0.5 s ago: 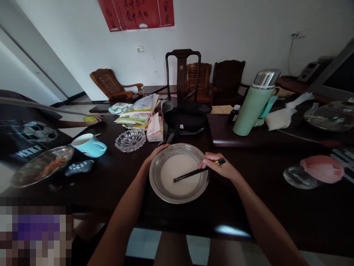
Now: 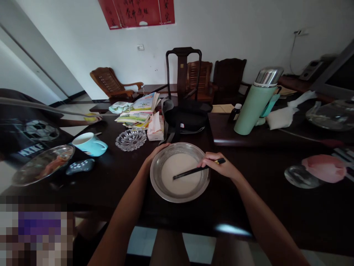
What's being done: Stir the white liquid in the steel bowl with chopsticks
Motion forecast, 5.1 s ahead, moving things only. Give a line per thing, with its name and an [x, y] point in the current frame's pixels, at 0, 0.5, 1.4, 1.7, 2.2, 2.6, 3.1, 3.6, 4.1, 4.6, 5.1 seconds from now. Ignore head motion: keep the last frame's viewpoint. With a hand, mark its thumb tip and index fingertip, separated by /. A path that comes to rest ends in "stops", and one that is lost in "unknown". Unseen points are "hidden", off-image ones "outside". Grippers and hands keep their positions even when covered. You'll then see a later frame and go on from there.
pair of black chopsticks: [199, 169] [197, 166] [201, 170] [209, 165] [211, 164] [207, 161] [206, 160] [206, 160] [210, 161] [210, 162] [212, 166]
right hand: [204, 161]/[203, 168] [202, 162]/[201, 167] [205, 160]/[205, 168] [213, 152]/[213, 163] [214, 151]/[215, 162] [211, 153]/[209, 161] [210, 153]/[210, 161] [210, 152]/[208, 161] [214, 150]/[213, 160] [213, 151]/[213, 161] [217, 149]/[217, 162]

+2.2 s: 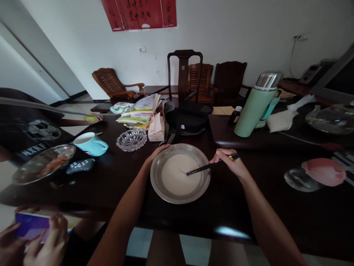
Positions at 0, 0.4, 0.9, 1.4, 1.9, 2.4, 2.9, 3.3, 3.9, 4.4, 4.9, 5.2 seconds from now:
pair of black chopsticks: [211, 166] [207, 162] [207, 162] [207, 162] [211, 163] [211, 164] [213, 167] [212, 162] [209, 168] [205, 169] [204, 171] [211, 167]
right hand: [215, 152]/[215, 163] [211, 155]/[210, 162] [211, 155]/[210, 163] [210, 154]/[209, 162] [214, 152]/[213, 162] [214, 153]/[213, 163] [218, 151]/[218, 164] [216, 151]/[216, 161] [214, 154]/[213, 166] [210, 157]/[210, 168] [209, 159]/[209, 169] [215, 154]/[216, 164]

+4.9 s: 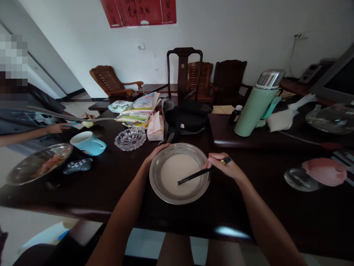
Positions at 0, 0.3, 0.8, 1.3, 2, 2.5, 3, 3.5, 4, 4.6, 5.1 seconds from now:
pair of black chopsticks: [204, 171] [211, 167] [210, 165] [207, 166] [198, 169] [197, 170] [197, 168] [199, 166] [200, 165] [209, 163] [210, 162]
right hand: [209, 159]/[209, 169] [216, 153]/[216, 164] [213, 154]/[213, 163] [212, 155]/[211, 164] [204, 162]/[202, 168] [203, 162]/[202, 169] [203, 162]/[202, 168] [205, 160]/[204, 166] [205, 160]/[204, 166] [212, 153]/[211, 161] [213, 152]/[212, 161]

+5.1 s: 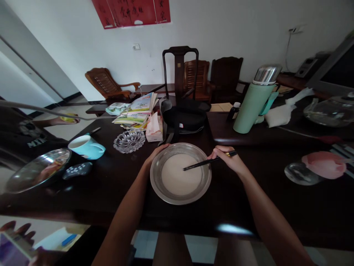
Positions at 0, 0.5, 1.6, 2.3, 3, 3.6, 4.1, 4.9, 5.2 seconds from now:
pair of black chopsticks: [210, 161] [210, 163] [206, 166] [200, 166] [206, 165] [212, 165] [209, 166] [205, 163] [203, 171]
right hand: [213, 150]/[212, 160] [213, 150]/[213, 160] [212, 152]/[212, 162] [207, 157]/[206, 164] [212, 155]/[211, 163] [217, 152]/[216, 162] [215, 153]/[215, 163] [211, 156]/[210, 162] [208, 160]/[208, 169]

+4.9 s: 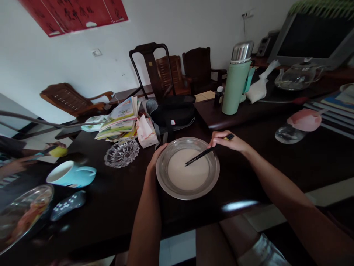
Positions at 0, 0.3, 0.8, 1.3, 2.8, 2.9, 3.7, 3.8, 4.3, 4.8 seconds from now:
pair of black chopsticks: [210, 150] [210, 158] [207, 158] [208, 158] [208, 157] [206, 157] [212, 155] [208, 155] [206, 153] [210, 149]
right hand: [213, 141]/[214, 148] [212, 147]/[214, 155] [211, 148]/[212, 155] [211, 149]/[212, 155] [211, 145]/[213, 153] [211, 145]/[212, 152] [214, 141]/[217, 150] [211, 144]/[213, 152] [211, 143]/[212, 150] [213, 140]/[214, 147]

